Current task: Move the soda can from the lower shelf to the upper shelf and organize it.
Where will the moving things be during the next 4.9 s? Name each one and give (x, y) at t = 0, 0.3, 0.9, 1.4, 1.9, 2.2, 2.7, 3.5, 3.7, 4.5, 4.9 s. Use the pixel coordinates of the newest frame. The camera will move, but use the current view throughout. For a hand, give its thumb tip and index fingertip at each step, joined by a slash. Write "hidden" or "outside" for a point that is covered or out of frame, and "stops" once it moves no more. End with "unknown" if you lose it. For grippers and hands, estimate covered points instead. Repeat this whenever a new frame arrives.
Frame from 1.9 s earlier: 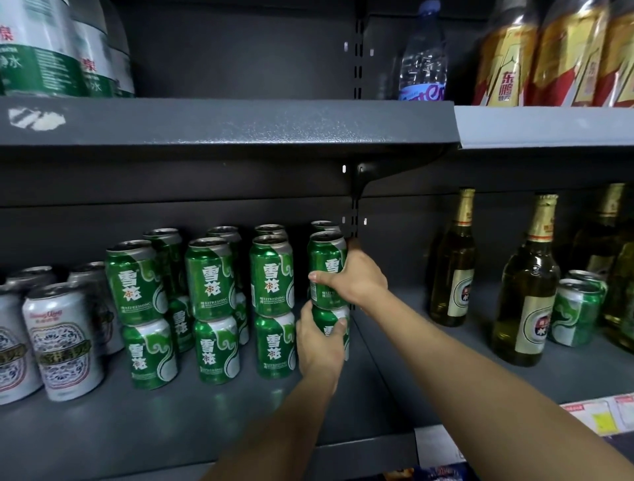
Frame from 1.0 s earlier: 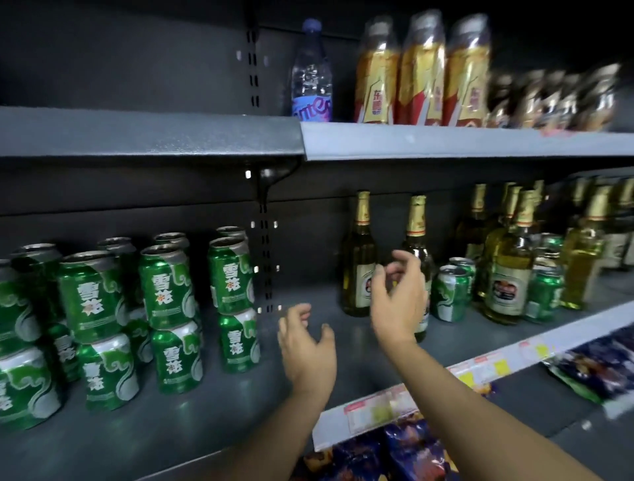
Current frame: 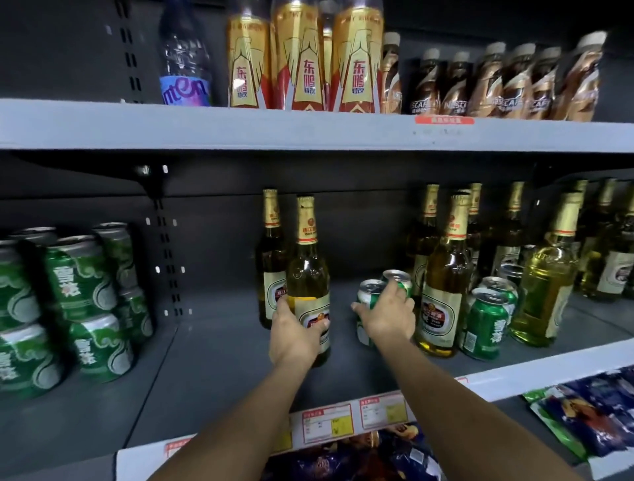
green Snow beer can: (369, 309) (369, 317) (318, 328) (76, 365) outside outside outside outside stops
green Snow beer can: (398, 285) (398, 285) (398, 285) (398, 285) (398, 285) (398, 285) (398, 285) (398, 285) (398, 285) (398, 285) (395, 302)
left hand: (327, 318)/(292, 296) (326, 317)/(293, 292) (322, 347)/(307, 316) (79, 402)/(48, 354) outside outside outside outside/(22, 396) (154, 426)/(166, 382) (387, 301)/(370, 262) (412, 276)/(386, 256)
right hand: (355, 300)/(392, 279) (356, 304)/(390, 287) (296, 333)/(327, 304) (40, 367)/(80, 323) outside outside outside (88, 431)/(142, 413) (255, 435)/(290, 431) (479, 322)/(508, 299) (468, 311)/(487, 283)

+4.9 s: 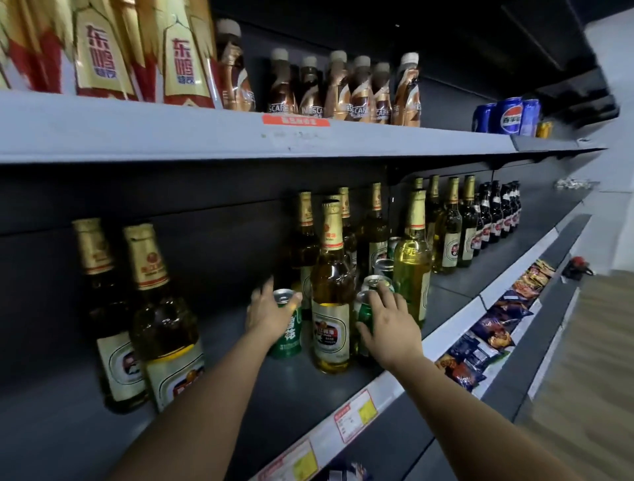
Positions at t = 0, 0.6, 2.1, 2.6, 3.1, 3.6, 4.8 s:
green Snow beer can: (286, 325) (285, 342) hidden hidden hidden hidden hidden
green Snow beer can: (368, 322) (391, 323) hidden outside outside outside outside
left hand: (299, 293)/(269, 275) (295, 312)/(268, 304) unknown
right hand: (357, 317)/(368, 284) (381, 334)/(388, 298) unknown

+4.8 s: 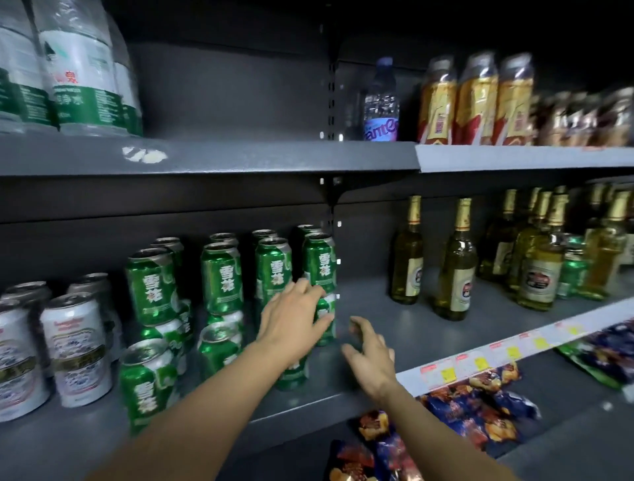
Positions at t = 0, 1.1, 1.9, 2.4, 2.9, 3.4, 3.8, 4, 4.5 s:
green Snow beer can: (572, 275) (572, 275) (572, 275) (572, 275) (572, 275) (574, 277) (579, 277) (578, 277) (592, 274)
green Snow beer can: hidden hidden hidden outside outside outside (612, 258) (603, 260) outside
glass beer bottle with gold foil neck: (543, 260) (543, 260) (516, 257) (474, 249) (483, 248) stops
left hand: (337, 307)/(328, 287) (573, 277)/(521, 245) (538, 272)/(509, 259) (495, 263)/(468, 256) (596, 270)/(574, 241) (584, 270)/(558, 250) (587, 265)/(563, 251) (584, 264)/(561, 250) (594, 258)/(568, 248)
right hand: (346, 344)/(351, 316) (631, 281)/outside (595, 248)/(619, 239) (591, 254)/(604, 248) (591, 252)/(603, 250) outside (595, 252)/(599, 236) (584, 260)/(585, 243) outside

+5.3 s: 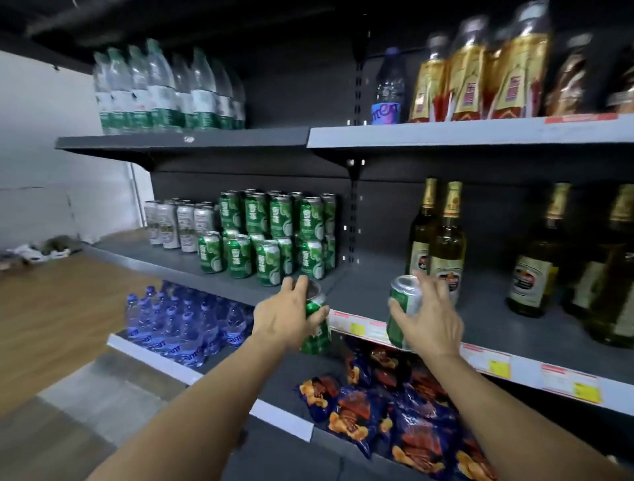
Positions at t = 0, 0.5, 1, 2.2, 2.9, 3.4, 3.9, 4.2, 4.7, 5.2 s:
green Snow beer can: (315, 322) (278, 269) (277, 269) (283, 273) (278, 271) (278, 261) (258, 227) (246, 221) (210, 202) (200, 211)
green Snow beer can: (404, 311) (319, 259) (308, 266) (336, 244) (313, 243) (317, 268) (306, 272) (297, 269) stops
left hand: (325, 302)/(305, 287) (287, 253)/(273, 240) (289, 258)/(287, 243) (301, 266)/(305, 247) (317, 245)/(323, 211) (286, 257)/(300, 237) (265, 222)/(275, 200) (254, 213)/(260, 189) (203, 184)/(205, 174) (213, 252)/(218, 239)
right hand: (387, 296)/(411, 267) (312, 245)/(335, 230) (298, 258)/(319, 241) (353, 246)/(338, 256) (313, 234)/(338, 221) (311, 252)/(329, 250) (298, 256)/(323, 250) (294, 242)/(316, 241) (204, 206)/(221, 194) (195, 217)/(212, 202)

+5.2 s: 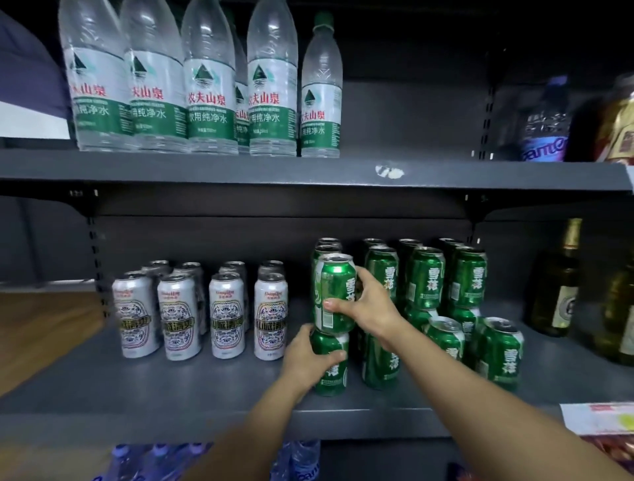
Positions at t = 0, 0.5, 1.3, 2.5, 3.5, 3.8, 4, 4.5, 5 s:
left hand: (348, 358)/(324, 330) (345, 360)/(327, 338) (346, 360)/(326, 337) outside outside outside outside outside outside
right hand: (321, 305)/(338, 273) (321, 308)/(336, 282) (319, 321)/(333, 293) outside outside outside outside outside outside

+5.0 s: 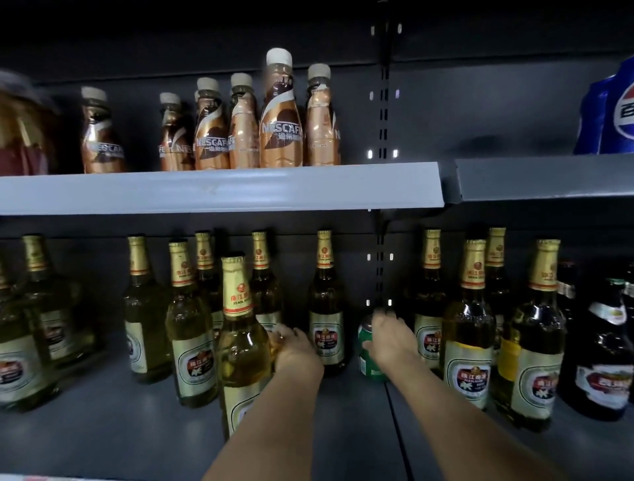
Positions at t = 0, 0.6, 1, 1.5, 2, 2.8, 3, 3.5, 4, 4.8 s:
green Snow beer can: (371, 349) (379, 385) (373, 447) outside outside outside outside outside stops
green Snow beer can: (307, 396) (338, 417) (299, 466) outside outside outside outside outside outside outside
left hand: (304, 343)/(287, 315) (345, 380)/(327, 352) (318, 414)/(296, 386) outside outside outside outside outside outside outside
right hand: (361, 342)/(377, 309) (370, 376)/(385, 348) (338, 404)/(347, 359) outside outside outside outside outside outside outside

